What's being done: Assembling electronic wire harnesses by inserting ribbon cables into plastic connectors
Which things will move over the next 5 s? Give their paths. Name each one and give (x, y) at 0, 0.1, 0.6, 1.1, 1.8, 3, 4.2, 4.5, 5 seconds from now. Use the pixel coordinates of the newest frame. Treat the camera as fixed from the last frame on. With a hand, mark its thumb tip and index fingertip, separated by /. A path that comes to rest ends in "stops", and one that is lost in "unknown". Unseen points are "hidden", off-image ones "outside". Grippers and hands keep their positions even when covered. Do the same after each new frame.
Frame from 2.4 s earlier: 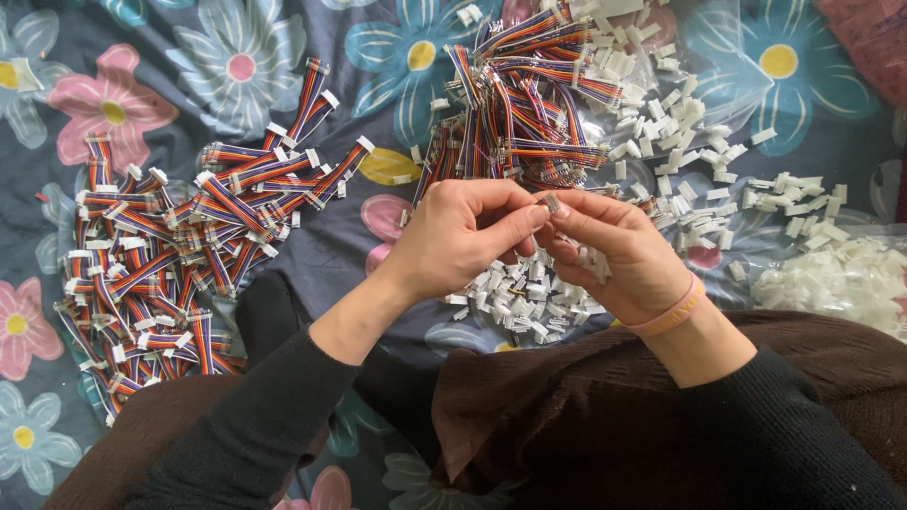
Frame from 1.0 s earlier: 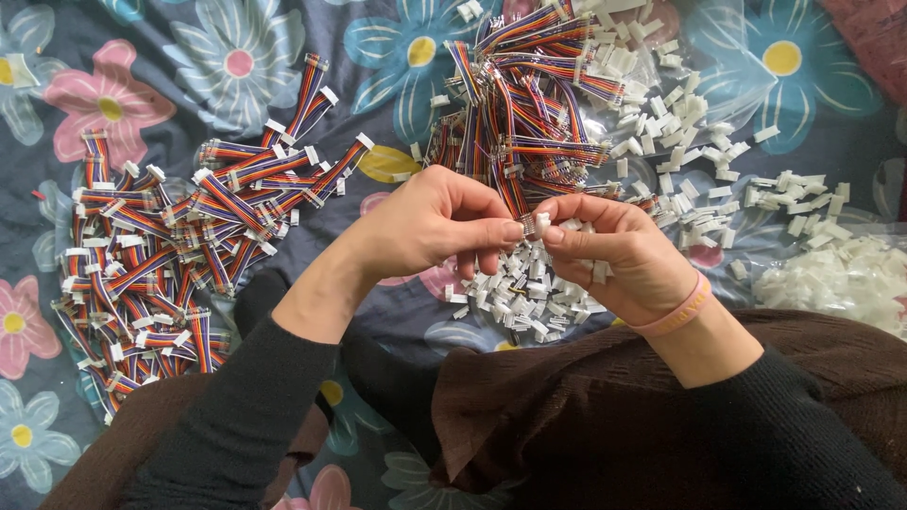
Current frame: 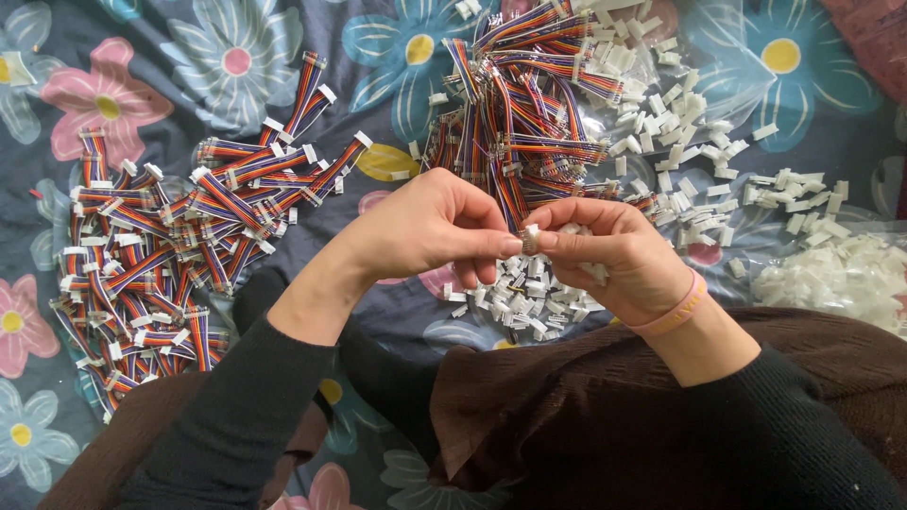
multicolored ribbon cable: (517, 242) (517, 243) (516, 233) (516, 230) (517, 228) hidden (309, 155) stops
white plastic connector: (531, 237) (531, 239) (529, 229) (529, 230) (530, 226) hidden (319, 113) stops
handful of white connectors: (591, 262) (590, 262) (576, 230) (574, 232) (573, 233) hidden hidden hidden hidden
left hand: (516, 257)/(515, 264) (514, 257)/(513, 265) (519, 244)/(523, 261) (512, 242)/(517, 263) (511, 228)/(509, 259) (407, 167)/(400, 161) (512, 204)/(515, 197) (506, 211)/(529, 207) (524, 215)/(539, 204)
right hand: (537, 241)/(532, 225) (538, 240)/(536, 226) (534, 238)/(537, 223) (526, 233)/(529, 221) (530, 233)/(529, 225) (587, 147)/(593, 123) (508, 235)/(500, 242) (513, 229)/(509, 247) (514, 232)/(504, 239)

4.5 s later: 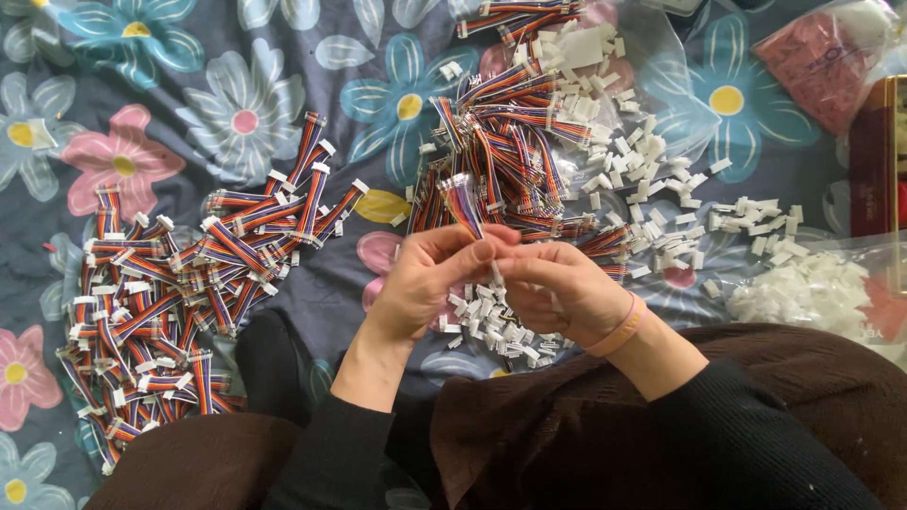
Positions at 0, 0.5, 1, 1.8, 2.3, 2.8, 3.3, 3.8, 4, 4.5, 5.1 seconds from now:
multicolored ribbon cable: (471, 221) (482, 215) (471, 236) (490, 271) (499, 257) (496, 255) (494, 260) (497, 265) (496, 266) (494, 276) (489, 272)
white plastic connector: hidden hidden hidden hidden hidden hidden (517, 246) (510, 259) (509, 261) (509, 269) (502, 268)
handful of white connectors: hidden hidden hidden hidden hidden hidden (543, 273) (550, 280) (549, 286) (551, 287) (550, 295)
left hand: (489, 247)/(509, 243) (506, 250)/(519, 240) (485, 234)/(505, 232) (517, 271)/(524, 286) (515, 259)/(520, 270) (509, 259)/(519, 265) (502, 255)/(509, 268) (505, 271)/(511, 282) (504, 271)/(512, 280) (503, 285)/(511, 292) (495, 282)/(499, 293)
right hand: (497, 263)/(495, 279) (499, 266)/(491, 273) (489, 284)/(486, 296) (488, 251)/(486, 261) (518, 227)/(509, 240) (513, 232)/(507, 239) (530, 242)/(504, 225) (521, 254)/(508, 244) (511, 259)/(500, 243) (505, 251)/(507, 247) (507, 253)/(495, 262)

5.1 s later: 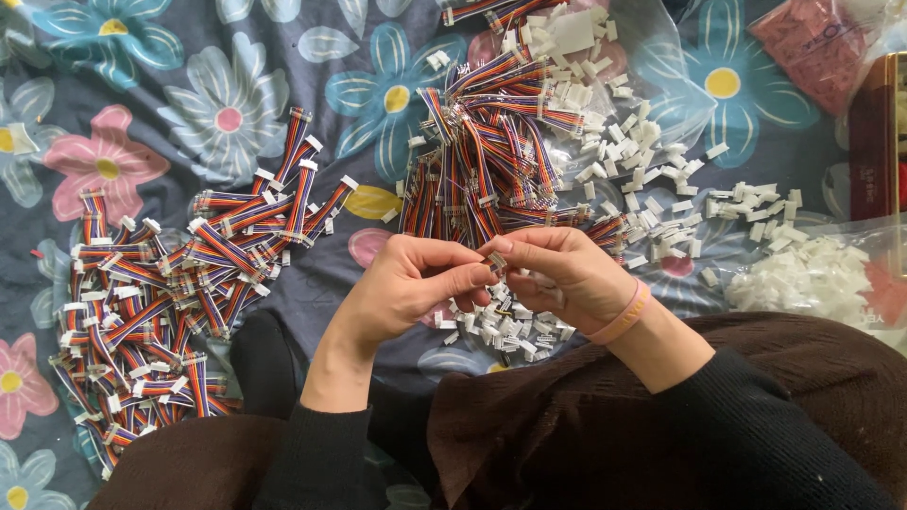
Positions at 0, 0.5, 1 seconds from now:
multicolored ribbon cable: (483, 265) (480, 270) (468, 277)
right hand: (501, 245)/(490, 254) (502, 266)/(491, 251) (504, 267)/(492, 250)

